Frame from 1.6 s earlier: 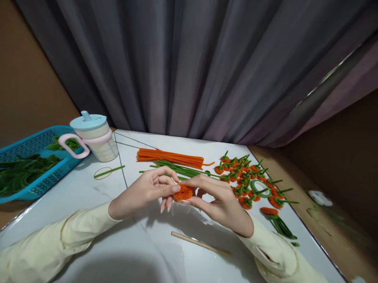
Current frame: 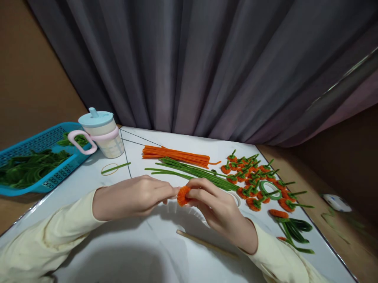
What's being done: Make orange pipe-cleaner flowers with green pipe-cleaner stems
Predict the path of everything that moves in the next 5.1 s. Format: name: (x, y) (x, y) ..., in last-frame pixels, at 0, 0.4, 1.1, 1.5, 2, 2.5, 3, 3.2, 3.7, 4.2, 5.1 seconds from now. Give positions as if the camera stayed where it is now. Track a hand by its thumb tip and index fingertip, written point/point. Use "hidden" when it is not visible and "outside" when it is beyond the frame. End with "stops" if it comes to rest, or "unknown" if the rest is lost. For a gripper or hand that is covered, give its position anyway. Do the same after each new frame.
orange pipe-cleaner flower with green stem: (184, 196) (181, 197) (181, 196) (183, 195) (182, 207) (184, 211) (186, 223) (185, 224) (186, 214) (181, 222) (181, 224)
left hand: (162, 191)/(174, 203) (171, 199)/(168, 205) (171, 198)/(167, 203) (173, 198)/(171, 205) (170, 210)/(169, 216) (172, 214)/(176, 223) (177, 230)/(179, 235) (176, 228)/(177, 233) (177, 238)/(190, 197) (185, 231)/(197, 224) (182, 244)/(195, 220)
right hand: (192, 201)/(183, 200) (190, 204)/(180, 203) (188, 204)/(180, 202) (187, 205)/(182, 203) (189, 218)/(182, 215) (198, 224)/(188, 215) (193, 232)/(186, 229) (193, 231)/(186, 229) (197, 225)/(186, 222) (196, 234)/(184, 228) (191, 237)/(181, 232)

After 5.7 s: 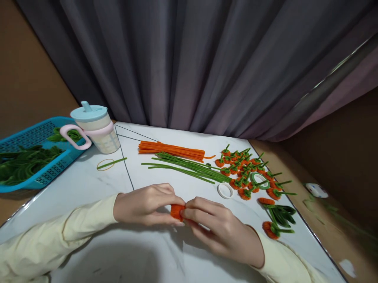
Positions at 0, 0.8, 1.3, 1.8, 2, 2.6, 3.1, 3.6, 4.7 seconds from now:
orange pipe-cleaner flower with green stem: (178, 212) (205, 230) (216, 215) (214, 215) (213, 217) (209, 212) stops
left hand: (180, 226)/(187, 210) (204, 237)/(211, 200) (214, 214)/(212, 211) (211, 217)/(211, 215) (209, 217)/(209, 217) (207, 212)/(209, 209) (209, 213)/(211, 212) stops
right hand: (190, 224)/(178, 221) (205, 233)/(201, 221) (219, 225)/(216, 206) (215, 226)/(217, 201) (214, 227)/(217, 201) (286, 210)/(275, 201) (294, 203)/(291, 206) (298, 208)/(301, 212) (294, 205)/(294, 205)

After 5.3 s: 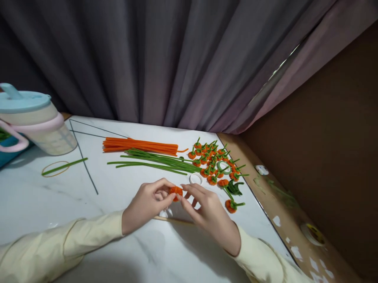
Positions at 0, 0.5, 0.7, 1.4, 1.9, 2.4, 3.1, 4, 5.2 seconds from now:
orange pipe-cleaner flower with green stem: (176, 193) (172, 181) (178, 176) (174, 179) (175, 182) (173, 184) (173, 183) (171, 192) (172, 187)
left hand: (175, 194)/(176, 193) (169, 182)/(174, 179) (167, 180)/(173, 171) (170, 185)/(169, 169) (167, 185)/(176, 176) (167, 181)/(171, 184) (165, 175)/(169, 174) (160, 187)/(167, 189) (165, 181)/(175, 177)
right hand: (182, 197)/(177, 190) (175, 182)/(172, 189) (179, 176)/(176, 182) (179, 184)/(169, 174) (179, 184)/(170, 178) (175, 184)/(168, 184) (178, 189)/(170, 182) (177, 200)/(168, 199) (176, 187)/(177, 184)

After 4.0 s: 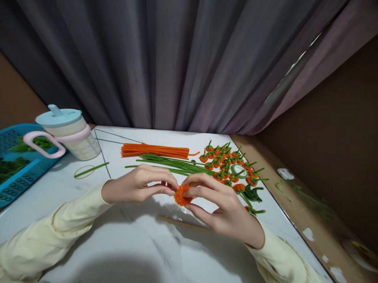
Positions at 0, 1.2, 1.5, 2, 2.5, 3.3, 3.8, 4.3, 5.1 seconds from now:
orange pipe-cleaner flower with green stem: (183, 195) (184, 190) (185, 190) (183, 189) (183, 189) (183, 192) (195, 177) (210, 151) (211, 155)
left hand: (172, 190)/(179, 192) (178, 184)/(186, 180) (183, 180)/(184, 185) (177, 178)/(181, 177) (179, 181)/(181, 185) (181, 191)/(188, 196) (195, 172)/(195, 174) (211, 145)/(209, 143) (176, 172)/(181, 167)
right hand: (189, 203)/(181, 202) (188, 190)/(189, 188) (188, 179)/(190, 180) (186, 183)/(188, 177) (187, 182)/(186, 179) (184, 191)/(180, 181) (205, 192)/(197, 188) (284, 265)/(269, 254) (281, 281)/(262, 260)

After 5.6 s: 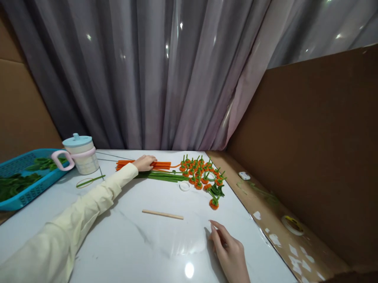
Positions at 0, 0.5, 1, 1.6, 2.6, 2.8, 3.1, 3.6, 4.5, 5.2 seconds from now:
orange pipe cleaner: hidden hidden (144, 159) (135, 157) (126, 230) (123, 204) (117, 206) (113, 217) (159, 245) (156, 249)
orange pipe cleaner: hidden hidden hidden (138, 159) (130, 243) (129, 224) (145, 200) (157, 242) (162, 249) (158, 252)
left hand: (156, 166)/(157, 163) (151, 167)/(151, 163) (149, 161)/(149, 157) (146, 156)/(147, 152) (128, 233)/(126, 238) (124, 207)/(128, 210) (123, 208)/(136, 200) (134, 210)/(132, 222) (138, 214)/(136, 223) (138, 215)/(140, 221)
right hand: (213, 229)/(208, 225) (212, 229)/(208, 226) (210, 231)/(208, 227) (209, 232)/(207, 228) (123, 265)/(120, 249) (132, 239)/(124, 230) (152, 193)/(134, 185) (132, 220)/(135, 233) (142, 213)/(142, 223) (141, 216)/(141, 223)

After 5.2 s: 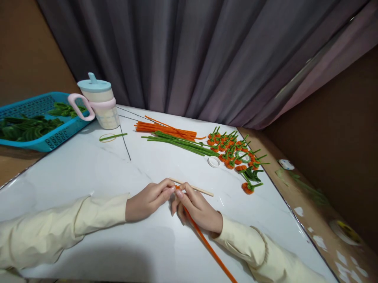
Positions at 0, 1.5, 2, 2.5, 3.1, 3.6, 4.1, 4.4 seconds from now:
orange pipe cleaner: (200, 233) (194, 236) (195, 238) (193, 238) (194, 237) (195, 236) (133, 194) (133, 196)
orange pipe cleaner: (203, 238) (197, 238) (197, 239) (195, 239) (195, 239) (197, 240) (205, 244) (207, 247)
left hand: (174, 189)/(175, 195) (172, 191)/(170, 200) (170, 195)/(169, 205) (171, 194)/(168, 203) (171, 194)/(166, 203) (171, 197)/(162, 208) (171, 193)/(166, 203) (172, 194)/(168, 204)
right hand: (178, 191)/(176, 197) (176, 195)/(176, 204) (174, 198)/(178, 206) (174, 197)/(177, 206) (176, 195)/(173, 204) (175, 202)/(175, 210) (178, 202)/(173, 193) (181, 201)/(175, 190)

